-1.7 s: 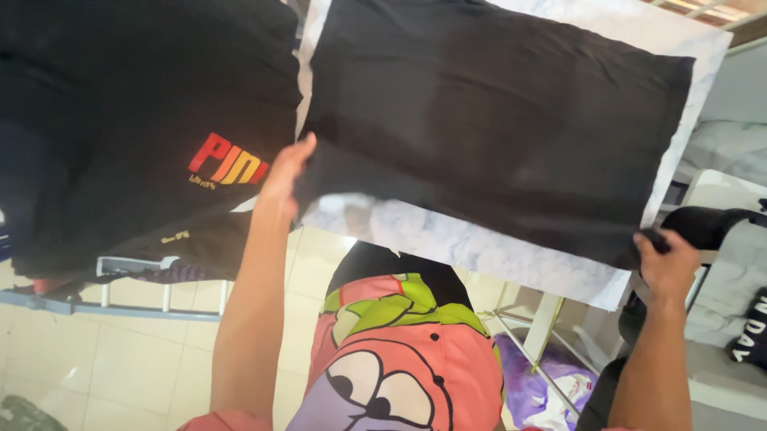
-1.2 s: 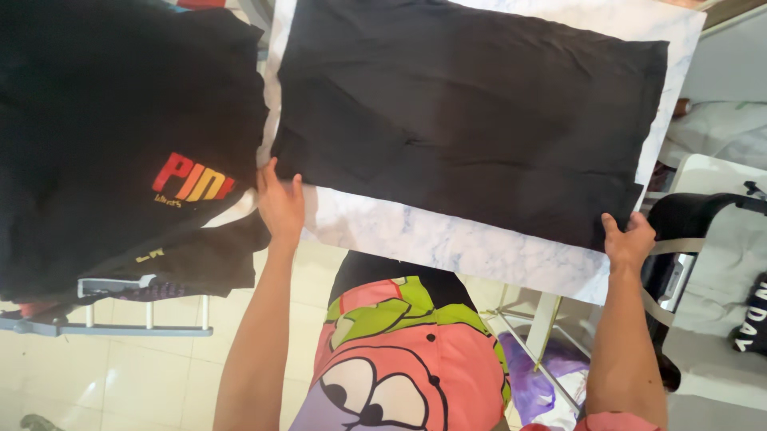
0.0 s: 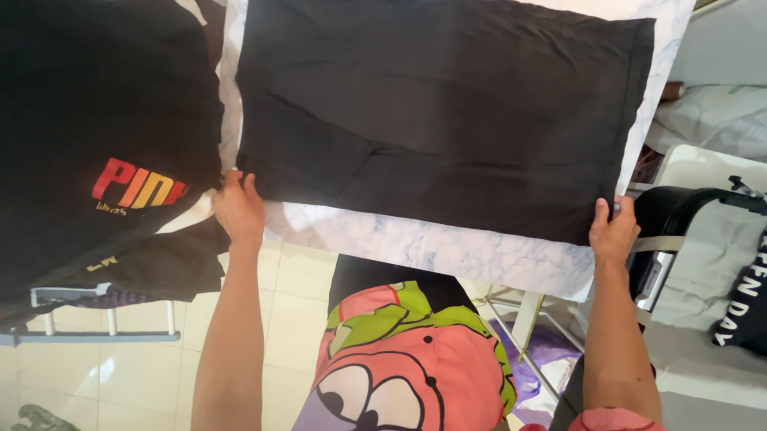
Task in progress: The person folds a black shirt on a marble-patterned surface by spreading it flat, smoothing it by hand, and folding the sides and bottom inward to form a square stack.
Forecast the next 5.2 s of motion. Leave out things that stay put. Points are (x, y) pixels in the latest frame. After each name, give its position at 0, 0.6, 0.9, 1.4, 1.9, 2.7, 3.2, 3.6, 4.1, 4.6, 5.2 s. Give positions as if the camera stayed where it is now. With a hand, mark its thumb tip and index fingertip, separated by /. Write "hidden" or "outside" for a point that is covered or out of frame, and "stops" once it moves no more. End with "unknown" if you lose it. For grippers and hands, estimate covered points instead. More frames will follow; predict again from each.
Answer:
left hand: (250, 176)/(242, 175) (422, 206)/(419, 170) (418, 196)/(410, 157) (467, 191)/(470, 153) (453, 178)/(452, 138) stops
right hand: (604, 202)/(615, 200) (497, 202)/(506, 176) (484, 215)/(495, 182) (476, 190)/(485, 157) (584, 188)/(600, 160) (563, 195)/(573, 175) (572, 205)/(593, 176) (516, 218)/(526, 188) (560, 208)/(555, 201) (563, 207)/(547, 202) (546, 201)/(536, 194)

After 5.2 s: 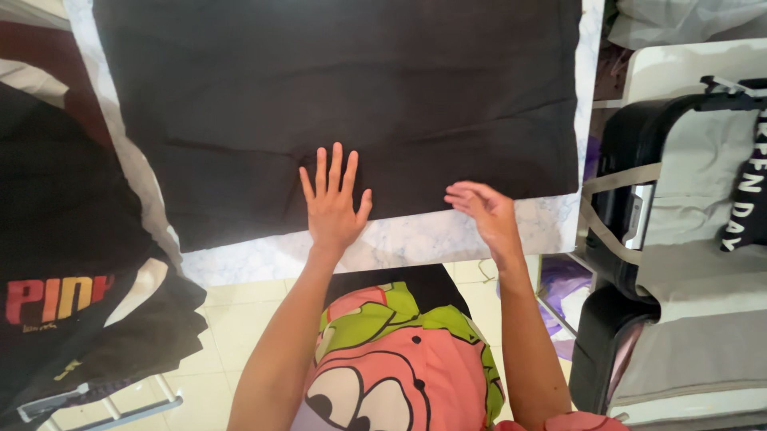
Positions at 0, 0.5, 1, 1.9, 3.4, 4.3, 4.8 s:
left hand: (367, 191)/(353, 152) (368, 190)/(354, 151) (368, 190)/(355, 151) (368, 184)/(354, 147) (370, 189)/(356, 149) (364, 192)/(347, 151) (336, 211)/(306, 177)
right hand: (475, 186)/(465, 180) (448, 214)/(439, 214) (453, 204)/(440, 206) (576, 179)/(588, 179) (564, 113)/(567, 108) (425, 181)/(434, 141) (505, 167)/(524, 131)

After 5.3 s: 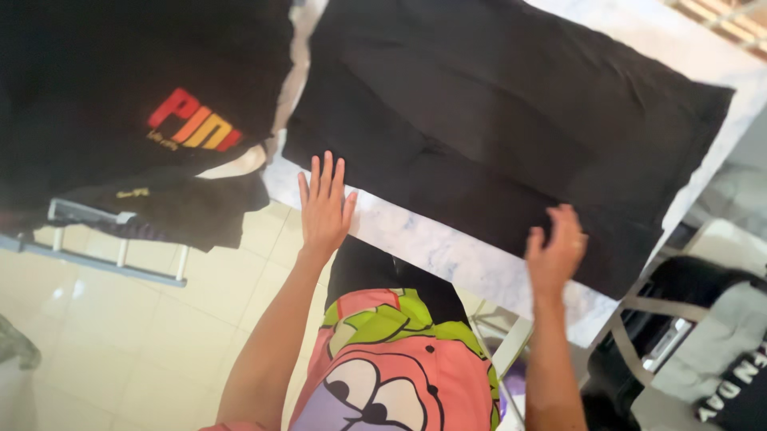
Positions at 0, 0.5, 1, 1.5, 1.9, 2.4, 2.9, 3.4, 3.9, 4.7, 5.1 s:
plain black T-shirt: (491, 125) (478, 115) (482, 116) (485, 111) (499, 107) (494, 106) (474, 94) (486, 102) (491, 106) (494, 110) (497, 111)
left hand: (354, 195)/(339, 163) (309, 173)/(290, 150) (313, 167)/(304, 150) (344, 170)/(331, 131) (347, 165)/(326, 121) (374, 146)/(356, 97) (367, 100)/(351, 52) (308, 92)/(323, 95) (326, 98)/(311, 114) (324, 106)/(317, 113) (324, 120)/(316, 126)
right hand: (535, 231)/(551, 211) (356, 173)/(346, 149) (432, 55)/(438, 57) (427, 53)/(439, 23) (412, 51)/(429, 41) (388, 43)/(415, 27) (366, 48)/(375, 35) (358, 154)/(362, 144) (415, 138)/(432, 137) (426, 128)/(445, 128) (427, 132)/(447, 132)

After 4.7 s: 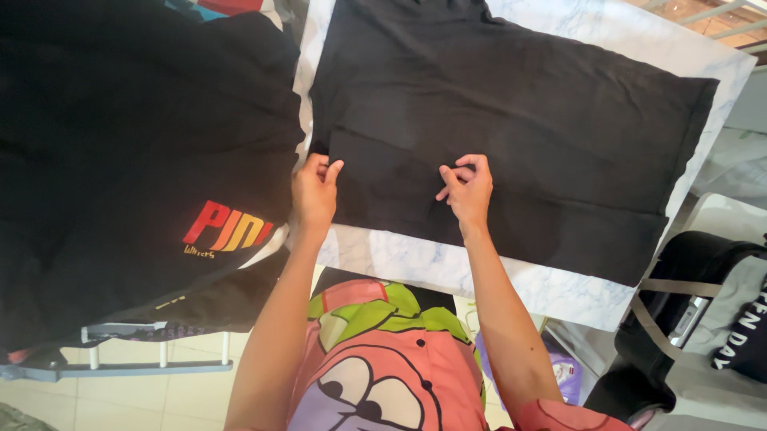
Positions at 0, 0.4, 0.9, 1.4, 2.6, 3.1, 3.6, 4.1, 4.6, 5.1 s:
plain black T-shirt: (497, 134) (502, 135) (501, 137) (493, 136) (487, 133) (490, 133) (484, 134) (483, 136) (475, 136) (463, 140)
left hand: (340, 161)/(332, 167) (344, 177)/(335, 182) (341, 196)/(330, 190) (337, 207)/(334, 197) (344, 225)/(343, 212) (342, 214)/(350, 209) (330, 203)/(353, 189) (335, 190)/(356, 178) (334, 191)/(351, 177) (345, 197)/(349, 187)
right hand: (442, 167)/(459, 165) (443, 170)/(461, 167) (441, 173)/(456, 169) (441, 173)/(455, 169) (446, 170)/(458, 168) (447, 171)/(459, 169) (446, 171)/(457, 169) (446, 171)/(456, 170) (438, 163)/(453, 159) (338, 154)/(332, 152)

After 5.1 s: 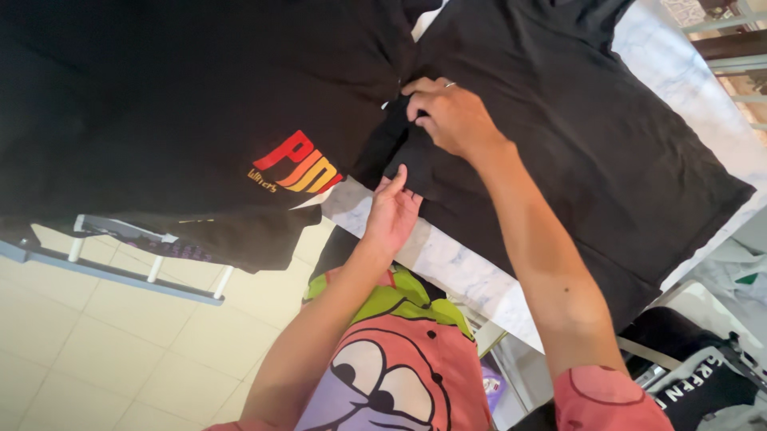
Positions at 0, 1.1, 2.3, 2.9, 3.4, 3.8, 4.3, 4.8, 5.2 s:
plain black T-shirt: (554, 158) (557, 154) (551, 155) (545, 158) (540, 160) (538, 159) (535, 157) (537, 156) (530, 156)
left hand: (401, 168)/(405, 159) (393, 183)/(374, 177) (398, 160)/(388, 162) (397, 149)/(393, 142) (402, 146)/(391, 146) (390, 147)/(389, 138) (384, 149)/(387, 135) (409, 134)/(398, 127) (427, 114)/(412, 114)
right hand: (419, 123)/(416, 119) (420, 134)/(416, 127) (423, 123)/(419, 121) (453, 176)/(461, 176) (460, 207)/(463, 212) (457, 207)/(461, 215) (460, 208)/(463, 217) (454, 206)/(463, 217) (470, 200)/(473, 212)

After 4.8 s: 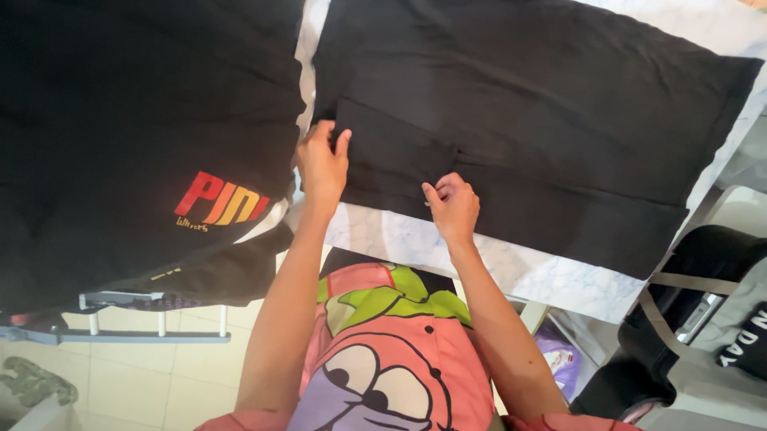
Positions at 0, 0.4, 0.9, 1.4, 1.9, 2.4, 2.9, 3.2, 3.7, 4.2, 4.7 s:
plain black T-shirt: (518, 105) (510, 108) (506, 110) (500, 115) stops
left hand: (346, 132)/(334, 129) (352, 107)/(340, 112) (360, 121)/(334, 101) (395, 165)/(390, 128) (385, 157)/(364, 116) (365, 174)/(339, 132) (451, 185)/(445, 139) (466, 182)/(463, 137) (566, 163)/(567, 120) (602, 96)/(600, 44) (650, 90)/(672, 37)
right hand: (425, 185)/(438, 193) (435, 174)/(444, 185) (454, 154)/(461, 163) (408, 187)/(422, 151) (416, 185)/(430, 148) (429, 192)/(438, 156) (499, 208)/(514, 179) (607, 224)/(631, 200) (579, 179)/(602, 148) (712, 147)/(750, 122) (698, 116)/(737, 86)

